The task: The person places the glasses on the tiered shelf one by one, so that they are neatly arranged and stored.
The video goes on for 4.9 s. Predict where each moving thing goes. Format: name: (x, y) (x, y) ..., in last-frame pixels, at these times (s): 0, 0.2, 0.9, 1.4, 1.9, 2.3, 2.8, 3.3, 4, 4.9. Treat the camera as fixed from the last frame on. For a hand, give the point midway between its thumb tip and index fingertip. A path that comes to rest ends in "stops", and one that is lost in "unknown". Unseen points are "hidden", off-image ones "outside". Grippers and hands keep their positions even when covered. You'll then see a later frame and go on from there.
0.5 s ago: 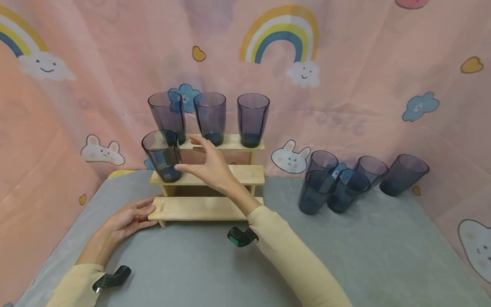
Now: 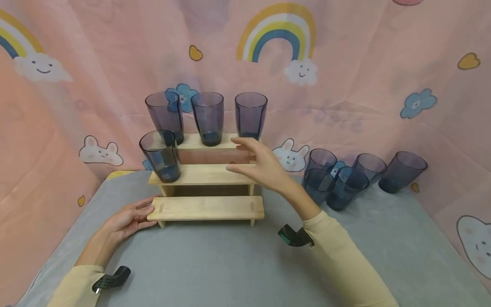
translucent purple-blue glass: (401, 172) (401, 172) (401, 172) (401, 172) (400, 171) (400, 172) (402, 174) (418, 167) (400, 152) (326, 153)
right hand: (238, 153) (275, 142) (383, 131) (422, 156) (413, 166) (413, 167) (414, 170) (435, 164) (411, 147) (335, 146)

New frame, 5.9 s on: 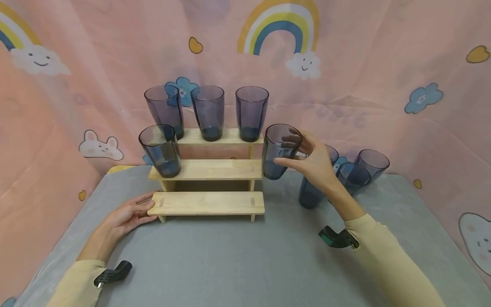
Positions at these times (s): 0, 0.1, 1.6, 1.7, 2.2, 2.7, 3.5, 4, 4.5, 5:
translucent purple-blue glass: (280, 151) (274, 152) (210, 151) stops
translucent purple-blue glass: (367, 169) (367, 169) (367, 169) (367, 169) (367, 169) (367, 169) (367, 169) (368, 169) (379, 167) (383, 144)
right hand: (289, 143) (282, 144) (220, 143) (223, 144) (272, 136) (363, 126) (391, 160) (376, 161) (383, 156) (389, 134)

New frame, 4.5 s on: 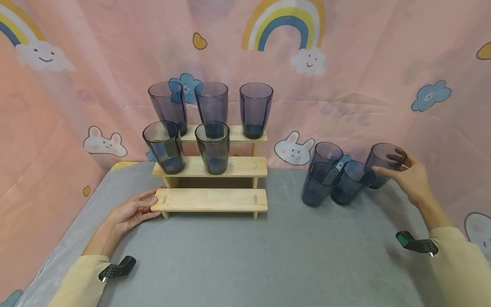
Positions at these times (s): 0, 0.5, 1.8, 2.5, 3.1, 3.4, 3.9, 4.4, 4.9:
translucent purple-blue glass: (384, 165) (389, 143) (312, 142) (271, 147) (258, 149) stops
right hand: (389, 155) (395, 132) (318, 132) (278, 139) (266, 138) (268, 138) (300, 136) (357, 150) (365, 174)

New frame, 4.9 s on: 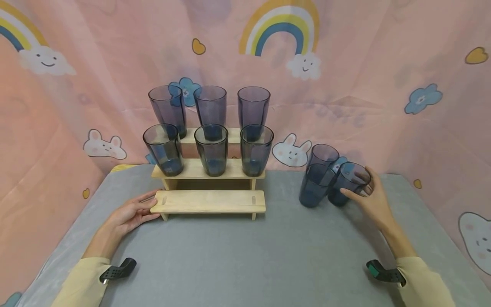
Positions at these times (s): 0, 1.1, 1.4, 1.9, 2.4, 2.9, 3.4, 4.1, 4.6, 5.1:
translucent purple-blue glass: (348, 184) (360, 181) (369, 174) (370, 162) (350, 158) (323, 159) (297, 165) (260, 181) (228, 189) (201, 191)
right hand: (360, 175) (369, 172) (376, 166) (378, 156) (360, 152) (331, 152) (305, 159) (269, 175) (237, 184) (210, 185)

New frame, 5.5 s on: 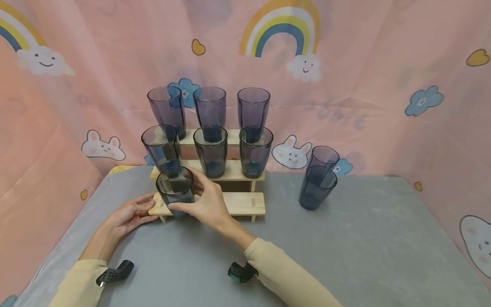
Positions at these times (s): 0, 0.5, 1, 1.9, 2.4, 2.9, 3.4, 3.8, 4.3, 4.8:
translucent purple-blue glass: (176, 192) (164, 190) stops
translucent purple-blue glass: (317, 188) (317, 188) (317, 188) (317, 188) (317, 188) (318, 188) (317, 188) (313, 189) (296, 187) (267, 190)
right hand: (186, 185) (173, 184) (172, 183) (236, 187) (310, 167) (328, 180) (326, 181) (320, 183) (305, 183) (275, 186)

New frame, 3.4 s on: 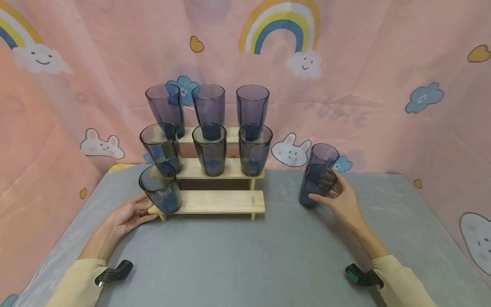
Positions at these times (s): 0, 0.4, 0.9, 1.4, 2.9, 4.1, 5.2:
translucent purple-blue glass: (317, 186) (313, 187) (296, 185) (266, 189) (208, 188) stops
right hand: (326, 179) (320, 181) (304, 181) (274, 184) (218, 183) (300, 159) (331, 158)

